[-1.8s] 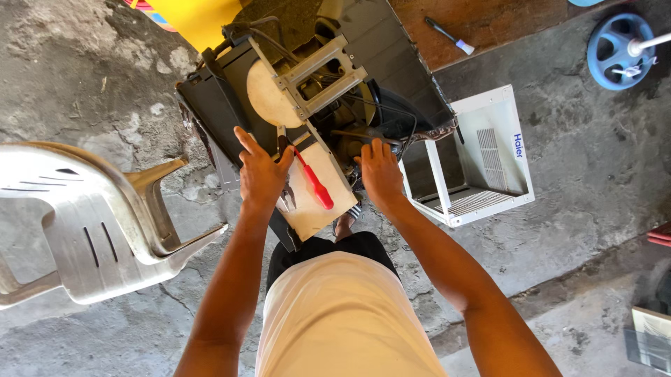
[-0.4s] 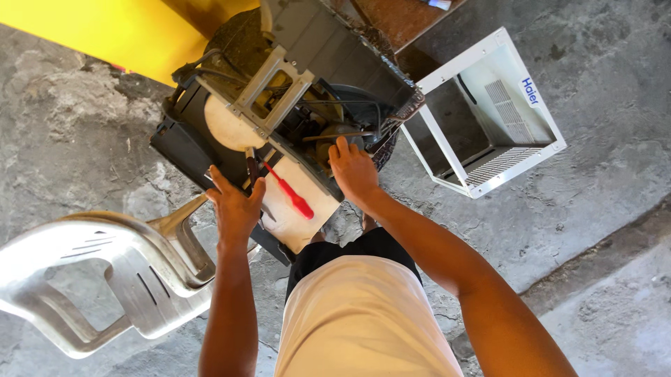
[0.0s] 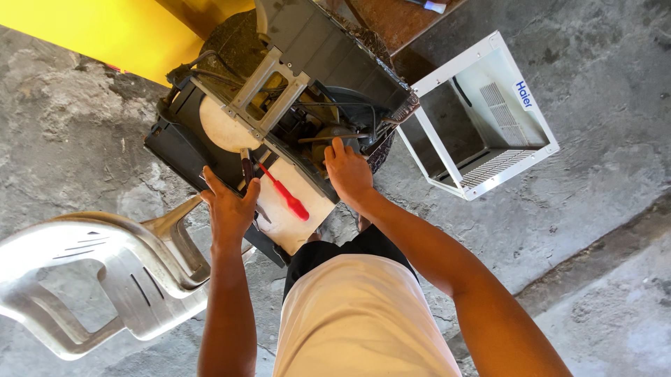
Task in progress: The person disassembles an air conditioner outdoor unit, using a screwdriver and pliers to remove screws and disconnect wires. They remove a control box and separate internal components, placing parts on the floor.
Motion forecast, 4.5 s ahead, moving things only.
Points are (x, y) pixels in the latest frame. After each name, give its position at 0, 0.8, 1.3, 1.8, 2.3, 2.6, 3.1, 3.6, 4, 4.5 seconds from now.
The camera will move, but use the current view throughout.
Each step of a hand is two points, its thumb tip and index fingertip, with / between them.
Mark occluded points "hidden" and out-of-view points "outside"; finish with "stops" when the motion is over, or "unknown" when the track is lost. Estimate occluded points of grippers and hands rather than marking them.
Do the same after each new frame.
black plastic terminal cover: (319, 153) (319, 153) (319, 153) (319, 153) (319, 153) (319, 153) (319, 153) (319, 153) (337, 158) (340, 159)
left hand: (258, 180)/(201, 168) (253, 182)/(197, 171) (253, 181)/(197, 169) (252, 182)/(197, 170) (251, 180)/(195, 170) (251, 181)/(195, 169) (251, 182)/(196, 170) (285, 174)/(262, 154) (323, 156)/(330, 138) (326, 164)/(334, 144)
right hand: (325, 163)/(334, 158) (328, 165)/(335, 159) (326, 166)/(335, 159) (323, 163)/(333, 157) (328, 166)/(335, 159) (327, 167)/(333, 158) (325, 165)/(331, 164) (378, 163)/(378, 154) (340, 171)/(353, 158) (344, 170)/(354, 158)

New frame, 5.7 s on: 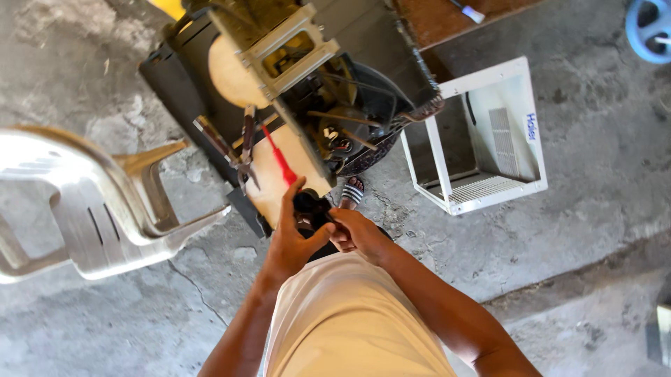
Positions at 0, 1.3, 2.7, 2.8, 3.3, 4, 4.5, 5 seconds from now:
black plastic terminal cover: (311, 207) (207, 143) (236, 99) (237, 98) (228, 105) stops
left hand: (329, 230)/(304, 180) (205, 160)/(192, 132) (230, 120)/(216, 97) (233, 119)/(218, 96) (243, 135)/(234, 124) (336, 128)/(328, 129) (324, 136)/(325, 130) (329, 134)/(327, 127)
right hand: (332, 210)/(332, 229) (281, 190)/(278, 180) (307, 188)/(309, 183) (309, 194)/(309, 188) (364, 183)/(365, 179) (370, 136)/(370, 129) stops

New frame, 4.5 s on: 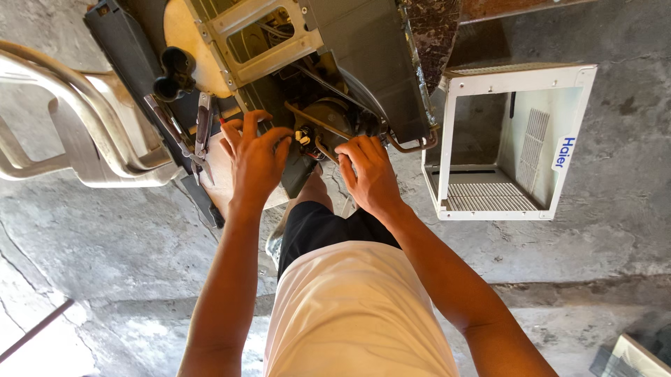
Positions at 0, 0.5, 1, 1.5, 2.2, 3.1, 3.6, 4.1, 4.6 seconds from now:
white plastic stool: (275, 245) (275, 245) (275, 245) (275, 245) (275, 245) (275, 245) (275, 245) (319, 257) (311, 266)
yellow sleeved wire bundle: hidden hidden hidden (248, 198) (285, 192) (304, 203) (319, 201) (319, 201) (340, 210)
left hand: (288, 144)/(291, 137) (294, 142)/(294, 133) (263, 164)/(263, 156) (221, 229)/(223, 224) (227, 269)/(231, 261) (338, 201)/(329, 181) (343, 236)/(342, 222) (334, 241)/(332, 235) (320, 275)/(321, 255)
right hand: (341, 157)/(340, 151) (339, 160)/(338, 153) (327, 171)/(328, 165) (318, 205)/(312, 202) (309, 194)/(308, 181) (323, 211)/(322, 197) (360, 211)/(359, 205) (345, 185)/(344, 179) (345, 183)/(343, 178)

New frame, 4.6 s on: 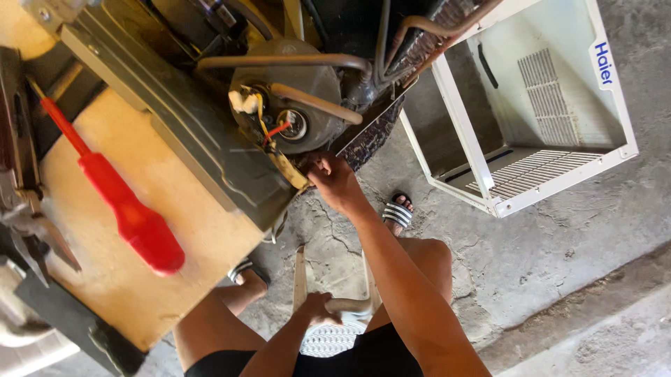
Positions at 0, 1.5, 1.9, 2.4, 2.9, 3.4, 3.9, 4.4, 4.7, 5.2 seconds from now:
white plastic stool: (333, 323) (339, 266) stops
yellow sleeved wire bundle: (291, 173) (308, 188) (311, 194) (311, 192) (312, 187) (308, 193) (312, 190) (310, 190) (308, 186) (302, 196)
left hand: (343, 327)/(335, 299) (332, 231)/(330, 227) (323, 234)/(324, 227) (316, 221)/(299, 208) (313, 216)/(294, 201) (316, 214)/(302, 198) (305, 203)/(318, 197) (295, 199)/(309, 189) (305, 190)/(320, 196) (323, 198)/(335, 194)
right hand: (308, 168)/(304, 164) (305, 149)/(303, 165) (310, 180)/(301, 170) (304, 180)/(293, 176) (309, 157)/(313, 157) (312, 168)/(314, 169) (315, 154)/(323, 175) (317, 158)/(320, 175) (320, 156)/(322, 172) (306, 173)/(318, 168)

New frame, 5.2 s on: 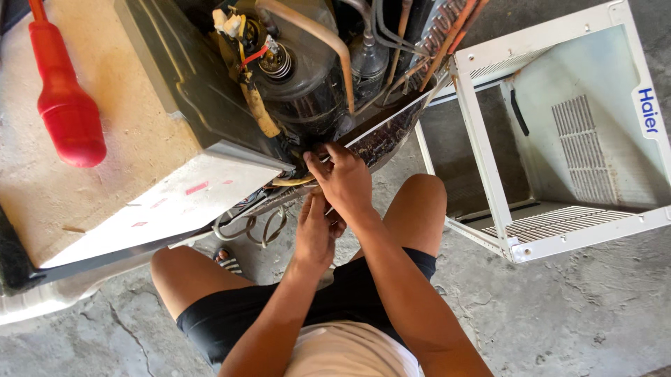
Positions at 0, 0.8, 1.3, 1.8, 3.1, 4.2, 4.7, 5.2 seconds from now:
yellow sleeved wire bundle: (295, 180) (309, 170) (310, 166) (305, 157) stops
gray rectangular cover plate: hidden hidden hidden (85, 130) (85, 130) (82, 94) (44, 160) (328, 286)
white control box: hidden hidden (152, 260) (152, 260) (97, 223) (114, 203) stops
left hand: (317, 191)/(331, 191) (293, 197)/(303, 204) (300, 202)/(311, 217) (206, 238)/(211, 230) (106, 210)/(172, 185) (99, 91)/(53, 93) (91, 185)/(72, 182) (313, 334)/(300, 271)
right hand: (306, 156)/(320, 158) (327, 155)/(324, 148) (307, 183)/(307, 173) (299, 189)/(297, 188) (250, 172)/(249, 190) (371, 147)/(369, 140) (324, 198)/(326, 188) (342, 325)/(327, 328)

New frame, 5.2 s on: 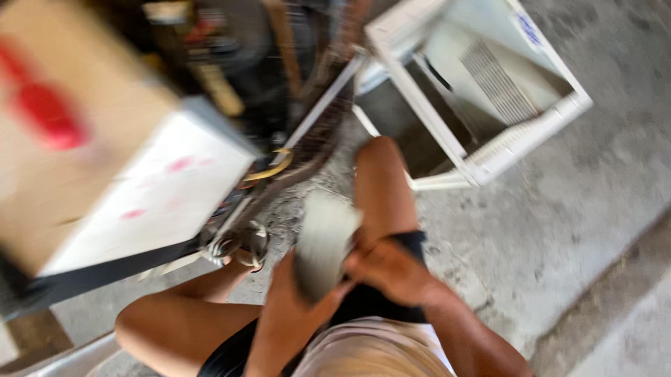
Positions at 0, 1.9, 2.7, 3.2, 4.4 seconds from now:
air conditioner unit: (157, 126) (124, 85) (28, 56) (47, 67) (46, 159)
gray rectangular cover plate: (325, 241) (457, 140) stops
white control box: (99, 264) (99, 264) (99, 264) (99, 264) (189, 169)
left hand: (336, 298)/(300, 256) outside outside outside outside/(27, 195)
right hand: (351, 264)/(342, 280) (321, 105)/(333, 82) (246, 14)/outside (226, 10)/outside (310, 117)/(318, 104)

